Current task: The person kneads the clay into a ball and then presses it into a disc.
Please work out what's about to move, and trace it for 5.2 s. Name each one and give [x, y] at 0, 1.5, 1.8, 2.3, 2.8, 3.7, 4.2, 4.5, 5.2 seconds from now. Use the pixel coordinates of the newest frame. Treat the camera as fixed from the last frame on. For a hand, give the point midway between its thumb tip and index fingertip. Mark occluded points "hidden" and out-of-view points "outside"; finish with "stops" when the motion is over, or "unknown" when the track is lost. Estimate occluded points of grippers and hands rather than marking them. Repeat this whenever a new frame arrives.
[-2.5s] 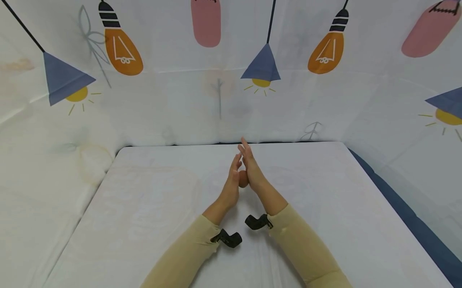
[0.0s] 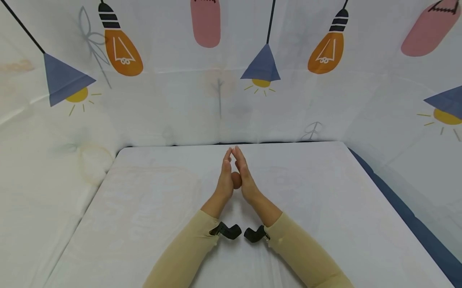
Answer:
left hand: [229, 154] [230, 155] [237, 161] [233, 159] [226, 156] [236, 161] [229, 156] [235, 159] [233, 158]
right hand: [241, 154] [243, 150] [250, 144] [240, 150] [236, 157] [243, 150] [237, 154] [243, 150] [243, 151]

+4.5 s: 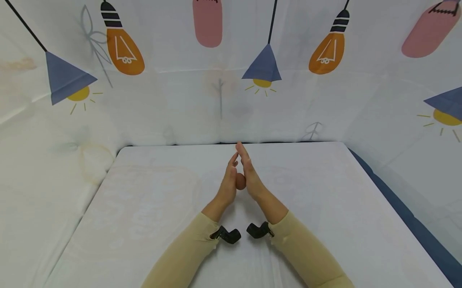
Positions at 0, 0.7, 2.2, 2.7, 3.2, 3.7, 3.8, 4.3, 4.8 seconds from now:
left hand: [236, 159] [234, 158] [227, 158] [231, 160] [234, 160] [225, 157] [225, 157] [239, 164] [239, 163]
right hand: [243, 149] [244, 150] [238, 157] [242, 152] [241, 148] [233, 159] [233, 160] [246, 150] [248, 150]

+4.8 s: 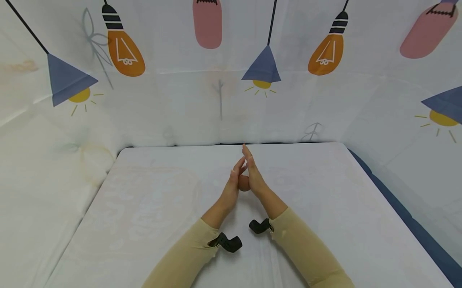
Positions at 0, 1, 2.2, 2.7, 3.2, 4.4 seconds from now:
left hand: [239, 164] [243, 168] [235, 163] [235, 162] [228, 158] [229, 158]
right hand: [248, 150] [251, 149] [246, 148] [243, 149] [236, 157] [237, 158]

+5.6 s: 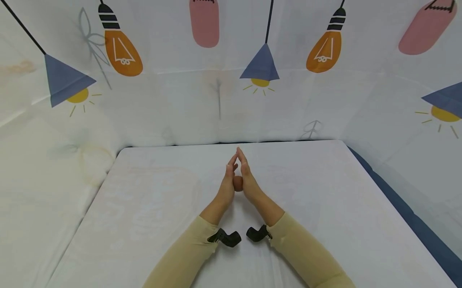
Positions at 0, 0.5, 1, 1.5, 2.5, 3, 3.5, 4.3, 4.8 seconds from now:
left hand: [233, 158] [240, 165] [232, 160] [230, 160] [230, 159] [230, 158] [239, 164] [229, 157] [240, 164]

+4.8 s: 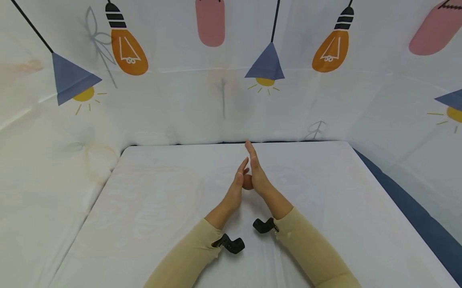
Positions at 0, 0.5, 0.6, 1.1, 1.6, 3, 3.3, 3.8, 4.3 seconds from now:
brown clay ball: [248, 182] [244, 182] [243, 182] [243, 183] [250, 182] [247, 181] [242, 181] [237, 184] [244, 184]
left hand: [244, 165] [239, 159] [237, 159] [236, 160] [248, 166] [240, 161] [233, 157] [228, 157] [237, 162]
right hand: [251, 148] [247, 153] [246, 155] [248, 152] [256, 146] [249, 148] [243, 155] [238, 160] [245, 154]

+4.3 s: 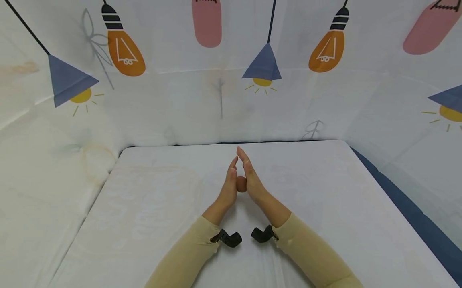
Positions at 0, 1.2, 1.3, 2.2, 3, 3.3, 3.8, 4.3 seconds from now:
left hand: [235, 162] [233, 158] [233, 157] [245, 165] [240, 165] [242, 166] [236, 161] [240, 165]
right hand: [243, 154] [242, 157] [242, 158] [250, 148] [248, 154] [251, 152] [249, 157] [249, 148]

